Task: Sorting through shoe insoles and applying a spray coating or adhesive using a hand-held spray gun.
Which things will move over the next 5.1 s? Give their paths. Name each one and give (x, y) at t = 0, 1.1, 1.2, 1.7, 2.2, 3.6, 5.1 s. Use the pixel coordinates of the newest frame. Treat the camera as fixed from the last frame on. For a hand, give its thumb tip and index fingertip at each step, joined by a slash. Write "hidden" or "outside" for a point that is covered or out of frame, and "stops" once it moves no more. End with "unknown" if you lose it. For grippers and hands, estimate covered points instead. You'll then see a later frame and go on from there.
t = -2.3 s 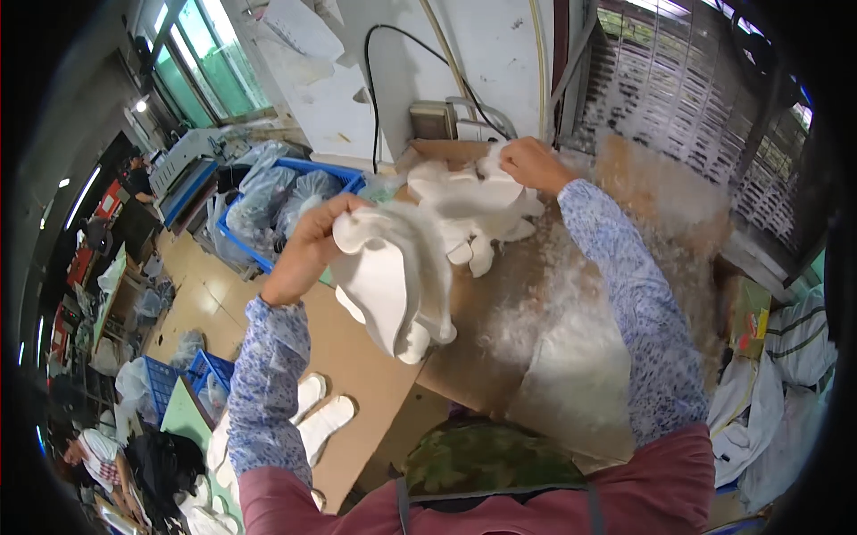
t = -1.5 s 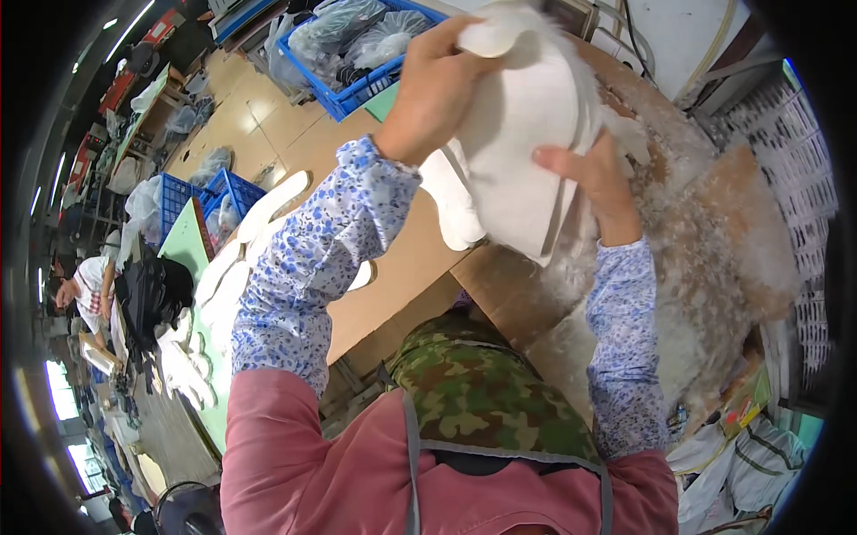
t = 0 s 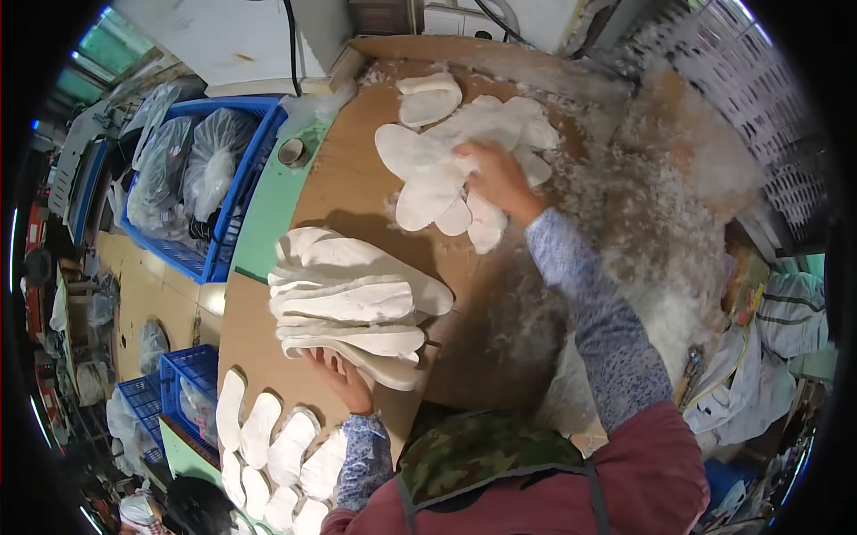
bunch of white insoles: (351, 318) (344, 301) stops
white insole: (479, 131) (466, 122) (474, 120) (481, 83) hidden (723, 185) hidden
white insole: (408, 284) (454, 307) (461, 309) (478, 298) (455, 238) (619, 130) (514, 137)
left hand: (344, 362)/(304, 349) (440, 307)/(444, 291) (457, 313)/(462, 299) (460, 289)/(465, 267) (412, 185)/(421, 176) (726, 48)/(716, 42) (592, 71)/(560, 48)
right hand: (466, 175)/(460, 151) (441, 154)/(423, 143) (428, 144)/(410, 140) (514, 44)/(501, 29) (423, 197)/(402, 185) (753, 136)/(745, 130) unknown

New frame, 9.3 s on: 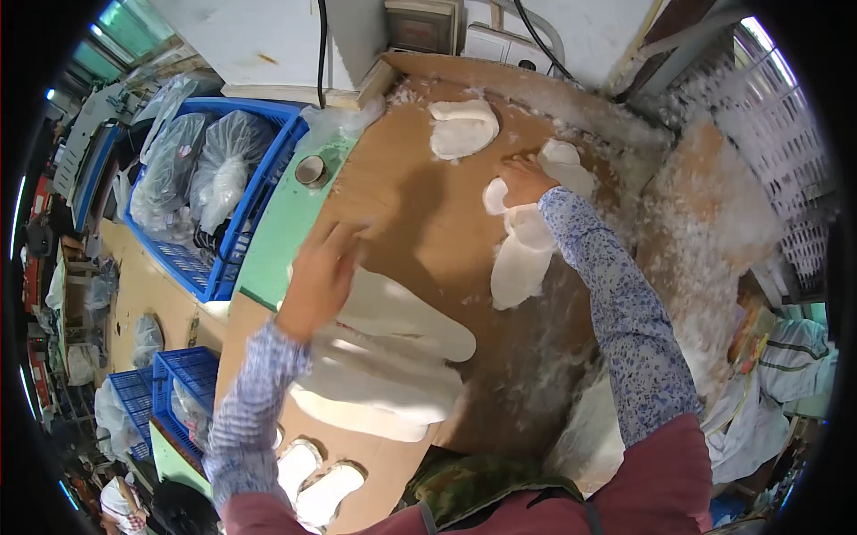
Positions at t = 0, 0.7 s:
white insole: (516, 207) (544, 182)
left hand: (347, 255)/(362, 227) (433, 126)/(428, 118)
right hand: (509, 196)/(499, 177) (544, 229)/(532, 228)

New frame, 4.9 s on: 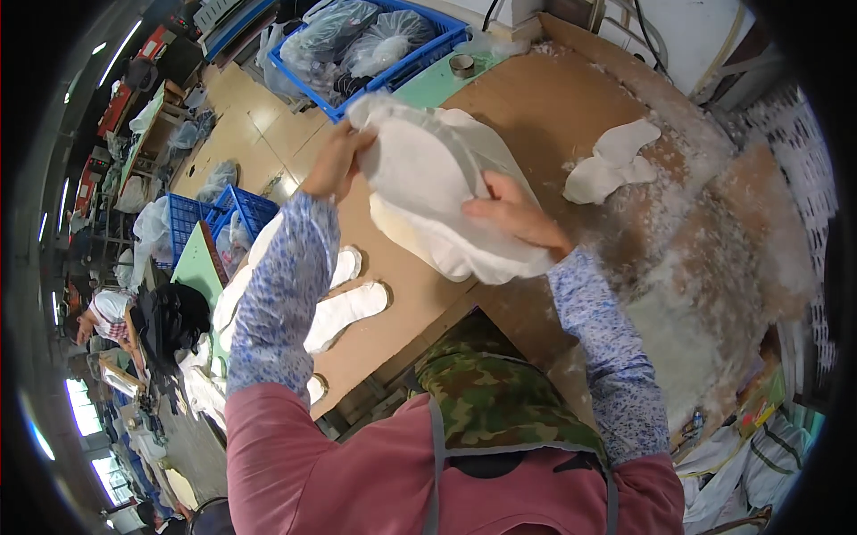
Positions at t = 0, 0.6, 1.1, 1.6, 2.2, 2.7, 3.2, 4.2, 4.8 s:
white insole: (422, 174) (439, 209) hidden hidden hidden hidden hidden hidden hidden
white insole: (489, 241) (457, 198) hidden hidden hidden hidden hidden hidden hidden
white insole: (625, 140) (625, 140) (638, 134) (687, 125) hidden hidden (775, 205) (758, 195) (782, 215)
white insole: (596, 181) (596, 181) (596, 181) (609, 175) (712, 183) (774, 150) (710, 139) (723, 277) (679, 185)
left hand: (370, 132)/(374, 122) (428, 222)/(417, 191) (458, 198)/(468, 175) (569, 186)/(565, 168) (732, 126)/(739, 89) unknown
right hand: (463, 207)/(459, 196) (546, 183)/(544, 171) (604, 155)/(590, 143) (710, 130)/(715, 124) unknown

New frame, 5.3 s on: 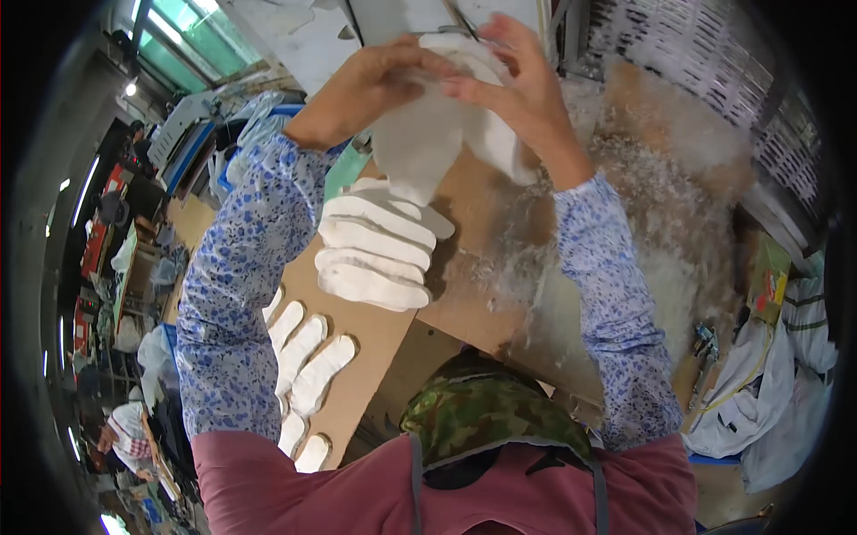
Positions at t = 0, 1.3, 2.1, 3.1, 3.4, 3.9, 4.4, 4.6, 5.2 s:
bunch of white insoles: (378, 247) (378, 247) (386, 236) (471, 203) (473, 189) (483, 181) (477, 167) stops
white insole: (493, 114) (371, 253) hidden hidden hidden hidden hidden hidden hidden
white insole: (418, 140) (371, 278) hidden hidden hidden hidden hidden hidden hidden
left hand: (408, 89)/(444, 73) (342, 306)/(329, 295) (371, 296)/(369, 293) (453, 221)/(456, 215) (460, 208)/(460, 202) (484, 225)/(482, 216) (490, 171)/(487, 164) (463, 157)/(462, 158) (460, 222)/(462, 221)
right hand: (465, 82)/(488, 47) (364, 244)/(361, 219) (400, 182)/(418, 167) (492, 165)/(487, 158) (501, 127)/(508, 126) (494, 143)/(491, 137) (505, 194)/(510, 175) (488, 192)/(489, 161) (492, 188)/(496, 164)

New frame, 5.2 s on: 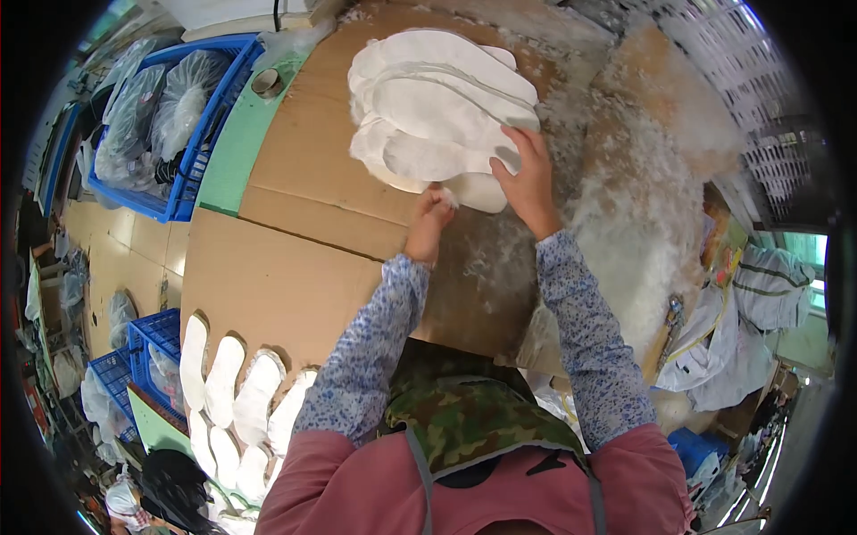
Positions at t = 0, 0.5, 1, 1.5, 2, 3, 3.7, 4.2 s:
metal spray gun: hidden (665, 316) (665, 316) (665, 316) (665, 316) (665, 316) (673, 311) (653, 370)
left hand: (442, 199)/(444, 197) (477, 232)/(484, 229) (545, 284)/(554, 262) (689, 312)/(686, 303) (680, 314)/(682, 288) (640, 332)/(632, 336) (499, 276)/(504, 266) (370, 96)/(347, 80)
right hand: (496, 159)/(507, 127) (560, 180)/(560, 160) (667, 309)/(672, 301) (672, 292)/(674, 283) (698, 265)/(694, 263) (719, 260)/(718, 256) (670, 333)/(676, 325) (642, 397)/(646, 380)

